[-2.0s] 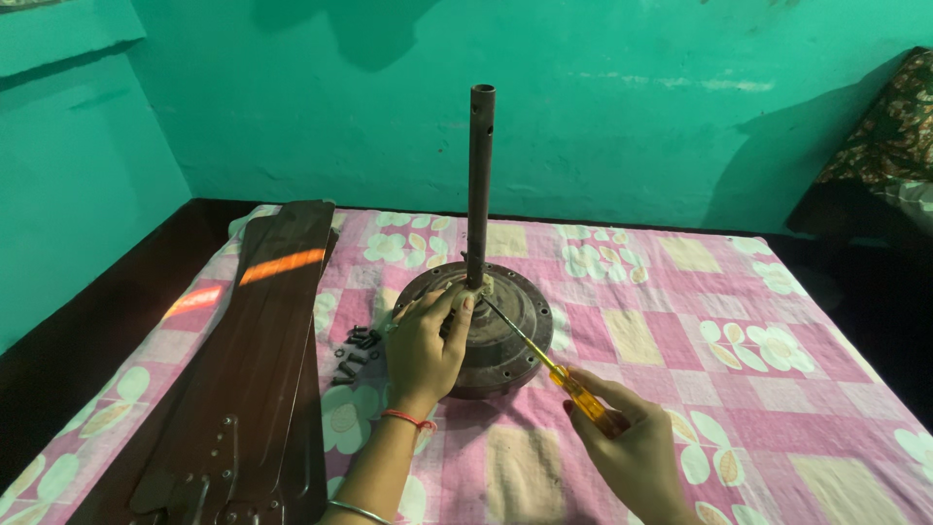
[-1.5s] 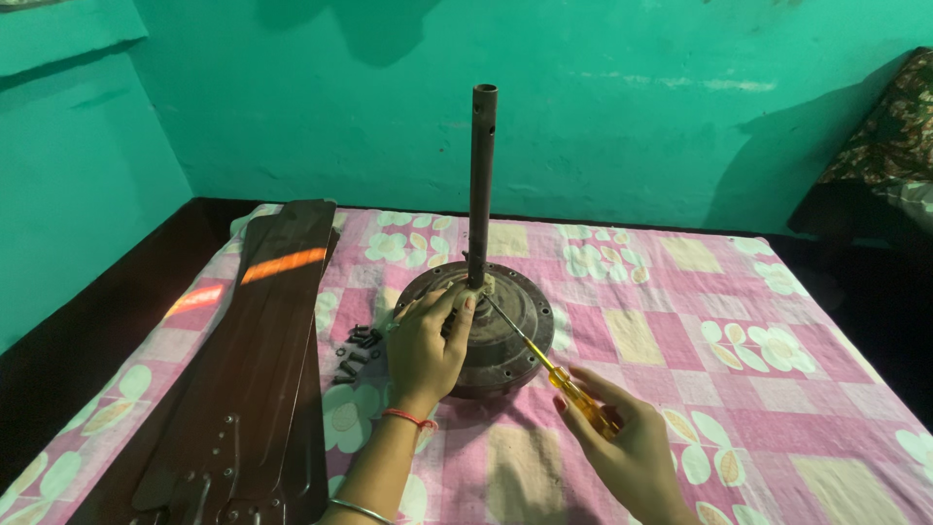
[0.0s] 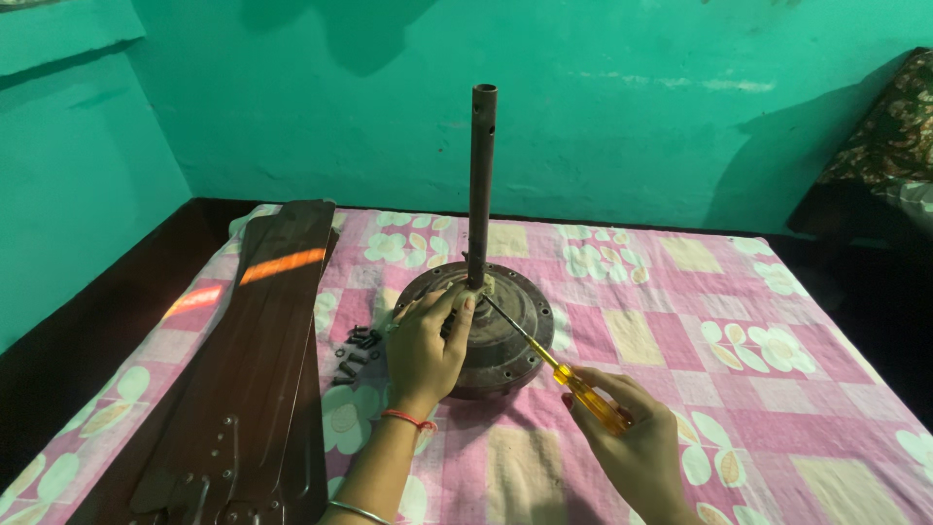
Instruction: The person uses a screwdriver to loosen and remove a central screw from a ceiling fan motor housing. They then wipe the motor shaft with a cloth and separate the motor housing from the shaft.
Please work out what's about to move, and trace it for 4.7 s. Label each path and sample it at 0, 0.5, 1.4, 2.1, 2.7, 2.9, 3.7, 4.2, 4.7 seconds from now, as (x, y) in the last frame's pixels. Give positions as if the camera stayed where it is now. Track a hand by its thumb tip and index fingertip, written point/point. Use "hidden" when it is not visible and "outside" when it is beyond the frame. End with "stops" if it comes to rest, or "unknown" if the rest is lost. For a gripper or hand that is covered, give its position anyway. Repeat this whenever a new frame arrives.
yellow-handled screwdriver: (563, 375) (562, 375) (563, 375) (560, 378) (575, 402) (563, 419) (554, 415) stops
right hand: (572, 404)/(577, 374) (574, 400)/(577, 374) (569, 400)/(579, 374) (580, 389)/(573, 375) (592, 416)/(574, 396) (597, 427)/(567, 405) (494, 297)/(505, 290) (485, 305)/(491, 293) (489, 311)/(500, 296)

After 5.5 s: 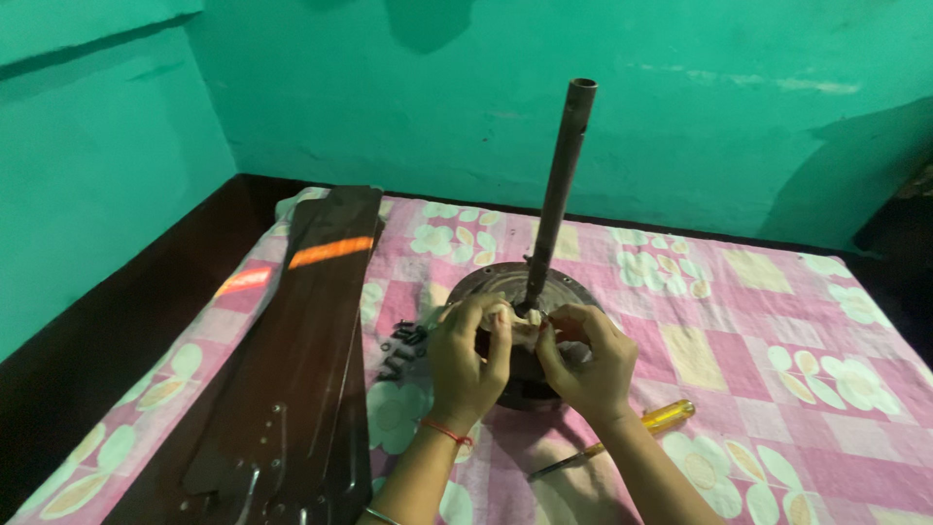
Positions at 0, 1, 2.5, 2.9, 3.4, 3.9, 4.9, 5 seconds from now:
small beige plastic fan part: (518, 324) (382, 367) (386, 408) stops
left hand: (502, 314)/(503, 306) (384, 354)/(388, 365) (387, 306)/(391, 305) (499, 305)/(481, 281) (506, 337)/(492, 305) (475, 335)/(444, 321) (466, 325)/(447, 300) (462, 319)/(447, 294)
right hand: (547, 326)/(558, 313) (488, 358)/(487, 342) (455, 350)/(447, 335) (557, 328)/(570, 299) (582, 307)/(588, 292) (597, 314)/(587, 312) (605, 332)/(594, 319) (605, 343)/(599, 327)

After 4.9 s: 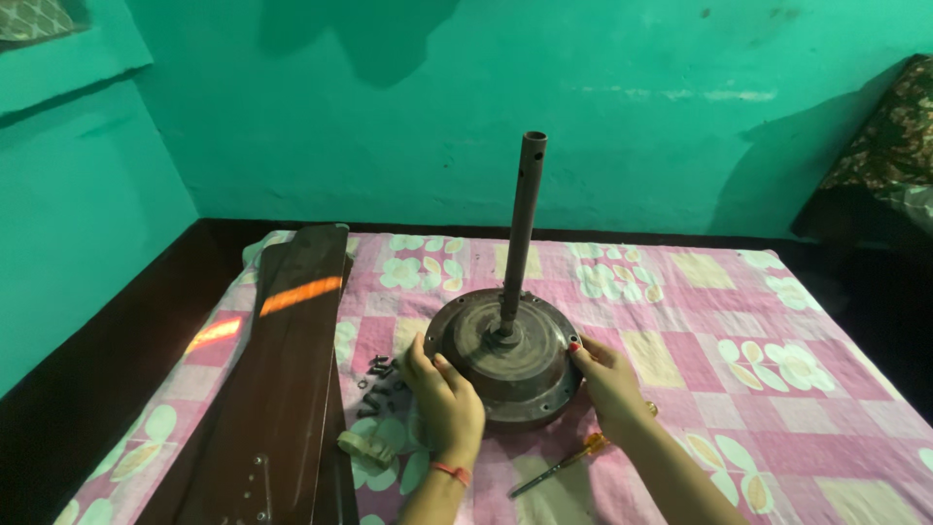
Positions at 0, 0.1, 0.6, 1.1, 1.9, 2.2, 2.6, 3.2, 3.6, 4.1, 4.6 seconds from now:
left hand: (440, 356)/(419, 333) (435, 350)/(419, 327) (452, 359)/(440, 313) (483, 360)/(488, 308) (487, 352)/(499, 310) (506, 314)/(504, 295) (502, 317)/(501, 302) (500, 318)/(500, 301) (502, 318)/(501, 299) (500, 323)/(500, 303) (492, 327)/(502, 306)
right hand: (573, 350)/(562, 337) (573, 360)/(568, 344) (576, 348)/(586, 325) (529, 294)/(517, 292) (530, 298)/(522, 302) (528, 300)/(519, 304) (526, 300)/(521, 303) (526, 303)/(520, 300) (529, 302)/(522, 296) stops

